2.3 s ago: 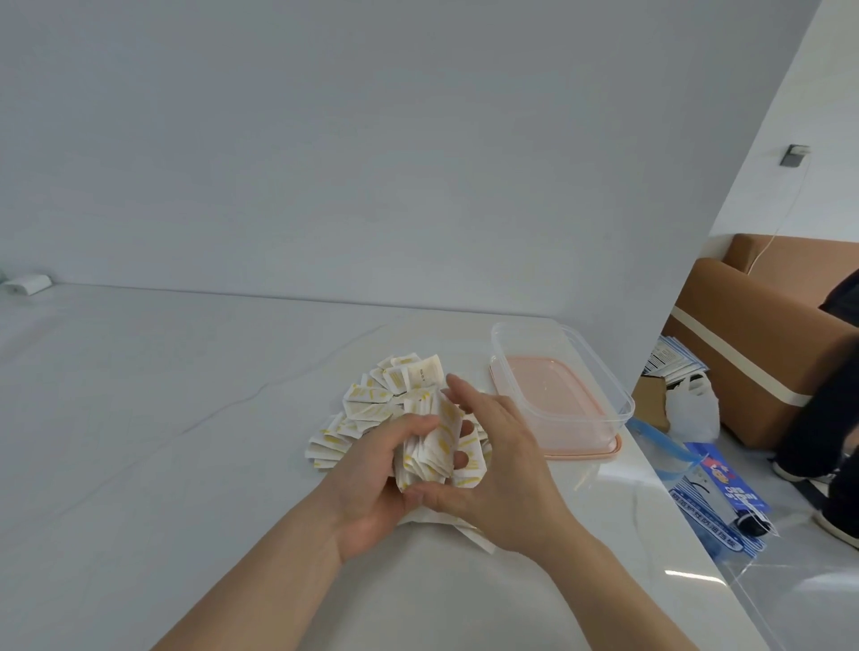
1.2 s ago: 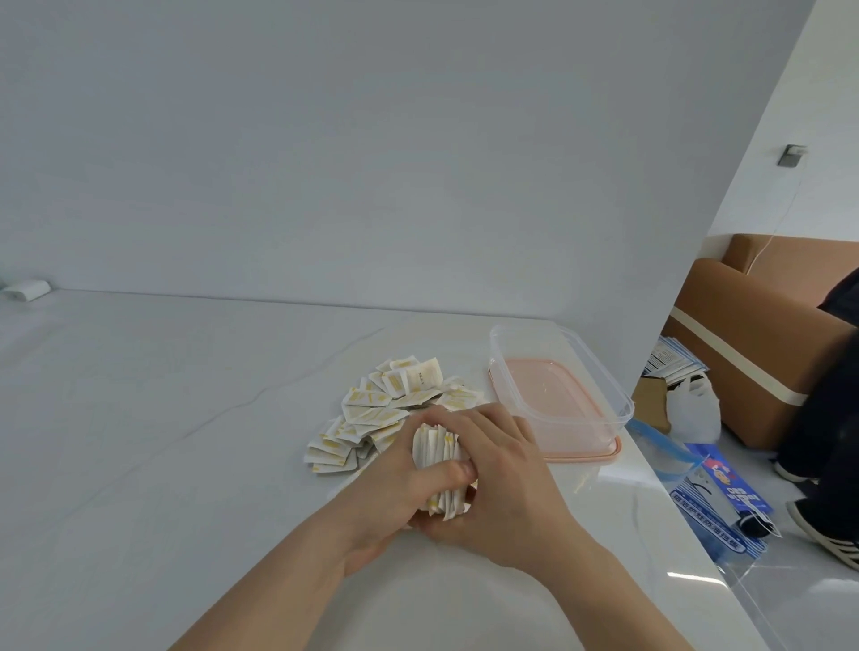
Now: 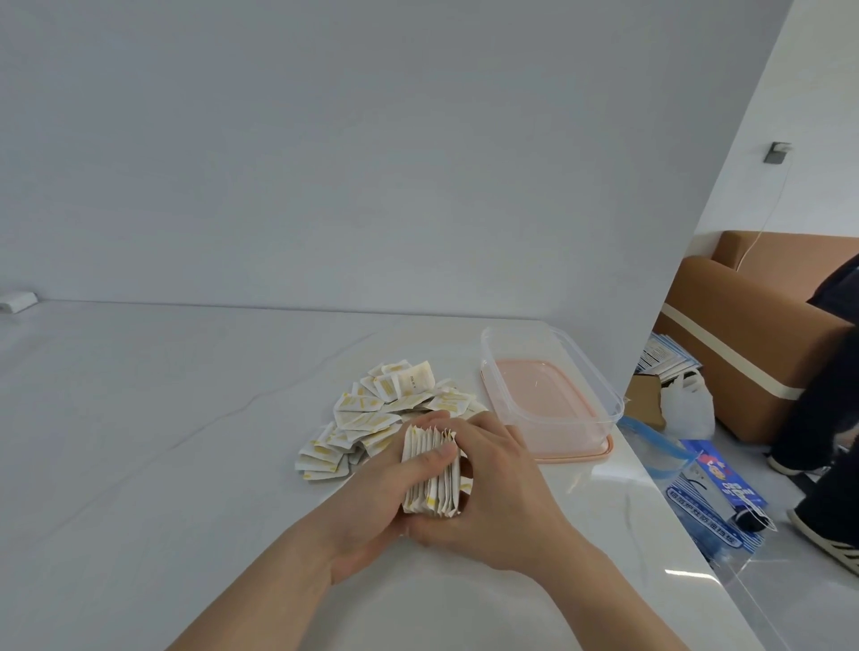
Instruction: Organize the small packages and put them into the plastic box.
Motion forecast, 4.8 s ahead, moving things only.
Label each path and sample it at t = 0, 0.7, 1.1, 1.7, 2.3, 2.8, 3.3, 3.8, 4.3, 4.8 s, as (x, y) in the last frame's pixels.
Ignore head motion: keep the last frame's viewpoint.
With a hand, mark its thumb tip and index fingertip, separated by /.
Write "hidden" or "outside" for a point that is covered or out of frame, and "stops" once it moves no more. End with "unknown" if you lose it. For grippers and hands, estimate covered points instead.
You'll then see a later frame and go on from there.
stack of white and yellow packets: (431, 471) (401, 441) (346, 412) (390, 442) (406, 447) (405, 446) (422, 460) (359, 418) (369, 426) (376, 429)
few white and yellow packets: hidden (458, 465) (452, 461) (472, 444) (446, 438) (433, 449) hidden hidden hidden hidden
few white and yellow packets: hidden hidden hidden hidden hidden hidden hidden (454, 510) (451, 497) (462, 449)
left hand: (457, 447)/(456, 422) (426, 419)/(417, 381) (355, 375)/(356, 369) (406, 407)/(414, 399) (418, 402)/(448, 414) (424, 417)/(429, 388) (455, 450)/(466, 433) (380, 397)/(385, 370) (393, 407)/(399, 391) (402, 412)/(404, 389)
right hand: (404, 529)/(409, 427) (415, 510)/(435, 398) (422, 492)/(439, 438) (486, 452)/(505, 474) (434, 438)/(421, 424) (420, 481)/(425, 437) (416, 517)/(469, 471) (436, 556)/(434, 472) (437, 517)/(434, 466) (490, 450)/(506, 475)

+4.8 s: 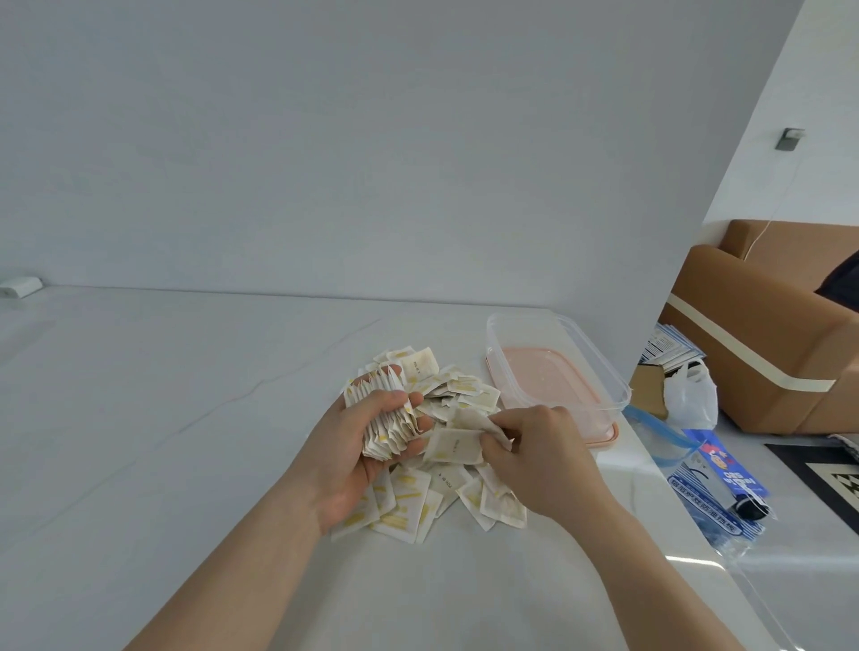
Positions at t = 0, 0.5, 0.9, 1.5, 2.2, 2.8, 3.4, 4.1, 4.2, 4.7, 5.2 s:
stack of white and yellow packets: (383, 413) (407, 425) (405, 424) (416, 440) (406, 431) (396, 426) (401, 432) (412, 439) (412, 440) (417, 443) (413, 433)
few white and yellow packets: (468, 435) (455, 409) (437, 409) hidden hidden hidden hidden hidden hidden hidden hidden
few white and yellow packets: hidden hidden hidden hidden (493, 497) (493, 467) (497, 467) (494, 462) (493, 460) (488, 441) (462, 414)
left hand: (408, 396)/(410, 374) (435, 421)/(429, 391) (436, 403)/(426, 385) (436, 402)/(454, 408) (433, 410)/(440, 408) (420, 402)/(420, 401) (427, 410)/(431, 410) (438, 419)/(434, 405) (440, 421)/(435, 409) (445, 424)/(443, 419) (448, 416)/(435, 394)
right hand: (496, 435)/(512, 460) (470, 419)/(477, 450) (446, 416)/(429, 415) (433, 442)/(427, 405) (451, 472)/(455, 420) (475, 502)/(485, 433) (472, 468)/(532, 458) (469, 469)/(522, 456) (469, 467)/(515, 454) (482, 459)/(490, 448) (459, 433)/(459, 423)

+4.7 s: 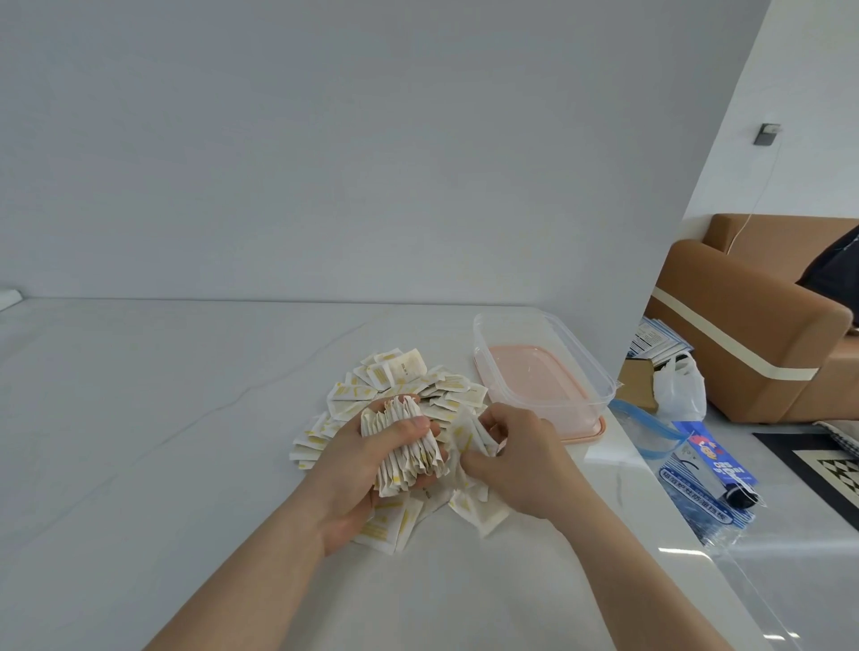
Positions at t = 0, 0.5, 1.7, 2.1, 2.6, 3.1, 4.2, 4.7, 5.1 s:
few white and yellow packets: (474, 440) (446, 414) (437, 417) (432, 407) (451, 411) (460, 419) hidden hidden hidden
left hand: (430, 424)/(429, 420) (433, 416)/(420, 395) (422, 412)/(428, 409) (423, 404)/(435, 407) (424, 423)/(440, 407) (437, 431)/(440, 399) (419, 417)/(435, 424) (416, 406)/(432, 410) (437, 422)/(453, 424)
right hand: (469, 458)/(477, 447) (445, 433)/(445, 423) (440, 427)/(439, 388) (444, 433)/(438, 391) (475, 425)/(455, 420) (458, 419)/(453, 425) (496, 435)/(513, 457) (406, 461)/(421, 419) (408, 510)/(451, 449)

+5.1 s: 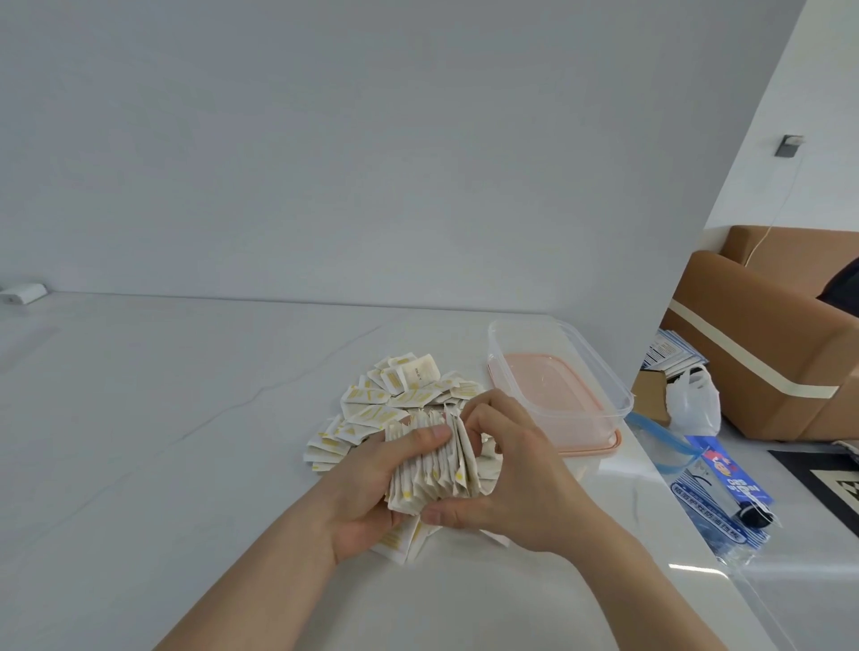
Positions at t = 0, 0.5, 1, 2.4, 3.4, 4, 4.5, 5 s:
stack of white and yellow packets: (431, 462) (439, 467) (444, 471) (446, 421) (511, 356) stops
left hand: (456, 430)/(469, 432) (459, 434)/(481, 436) (444, 407)/(482, 422) (382, 375)/(470, 391) (554, 447)/(563, 407) (540, 446)/(561, 417) (540, 440)/(569, 406) (539, 429)/(565, 398)
right hand: (424, 518)/(468, 458) (414, 527)/(434, 398) (412, 540)/(426, 407) (423, 460)/(454, 381) (505, 364)/(525, 325) (506, 386)/(526, 329) (508, 382)/(520, 330) (527, 379)/(540, 363)

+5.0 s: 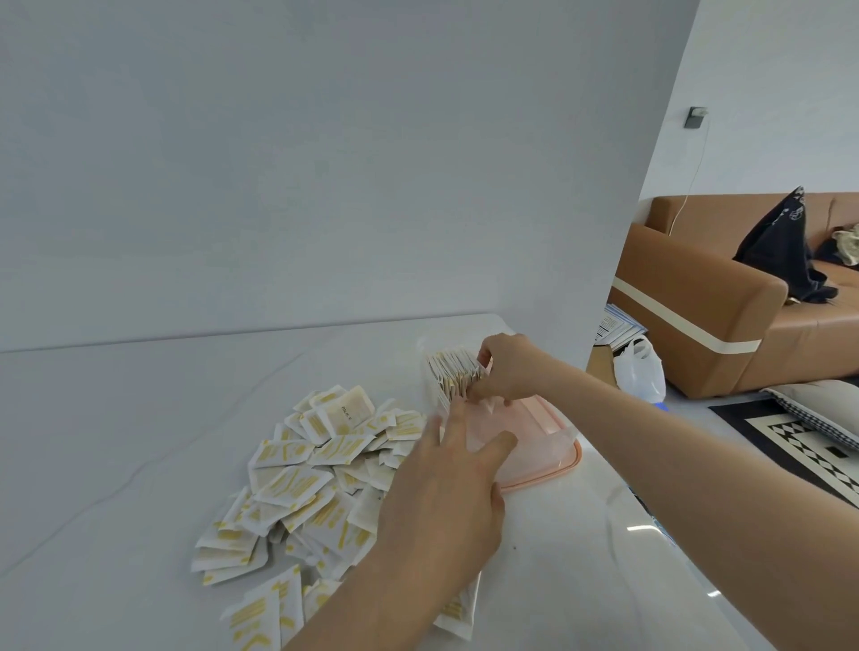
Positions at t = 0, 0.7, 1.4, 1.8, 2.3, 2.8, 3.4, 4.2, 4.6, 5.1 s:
stack of white and yellow packets: (456, 375) (470, 387) (472, 390) (472, 388) (467, 382) (472, 382) (470, 399) stops
clear plastic box: (505, 416) (517, 427) (522, 433) stops
handful of white and yellow packets: hidden hidden hidden hidden hidden hidden hidden (402, 451) (385, 455) (369, 455)
left hand: (492, 470)/(518, 427) (501, 493)/(503, 499) (512, 473)/(514, 475) (512, 474)/(513, 481) (492, 480)/(504, 488) (515, 488)/(514, 430) (358, 438)/(358, 415) (311, 508)/(320, 463) (253, 440)/(304, 509) (317, 470)/(397, 521)
right hand: (475, 397)/(488, 374) (501, 413)/(513, 391) (497, 419)/(520, 394) (475, 428)/(516, 393) (453, 414)/(505, 385) (475, 418)/(520, 389) (460, 384)/(469, 408) (435, 551)/(406, 492) (394, 501)/(372, 465) (407, 475)/(376, 439)

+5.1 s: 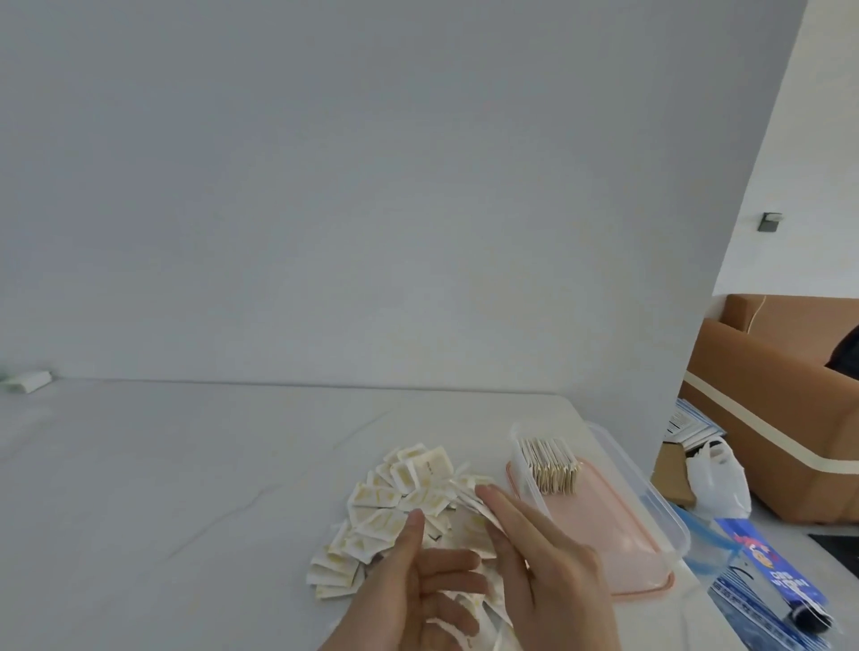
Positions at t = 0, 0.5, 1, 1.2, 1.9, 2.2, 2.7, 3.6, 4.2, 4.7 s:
handful of white and yellow packets: (471, 503) (423, 539) (430, 566) (447, 594) (468, 585) (460, 588) (461, 579) (458, 591) (466, 585) (457, 594)
left hand: (425, 510)/(484, 571) (369, 490)/(449, 502) (400, 500)/(453, 521) (411, 502)/(471, 538) (452, 535)/(492, 537) (439, 527)/(498, 535) (448, 531)/(504, 539) (459, 530)/(507, 565) (449, 527)/(524, 555) (458, 525)/(513, 578)
right hand: (501, 526)/(478, 490) (455, 559)/(426, 533) (445, 609)/(452, 585) outside/(435, 541) (434, 612)/(454, 505) (422, 643)/(448, 526) (422, 629)/(452, 523) (440, 599)/(451, 518) (423, 621)/(447, 533) (425, 633)/(443, 526)

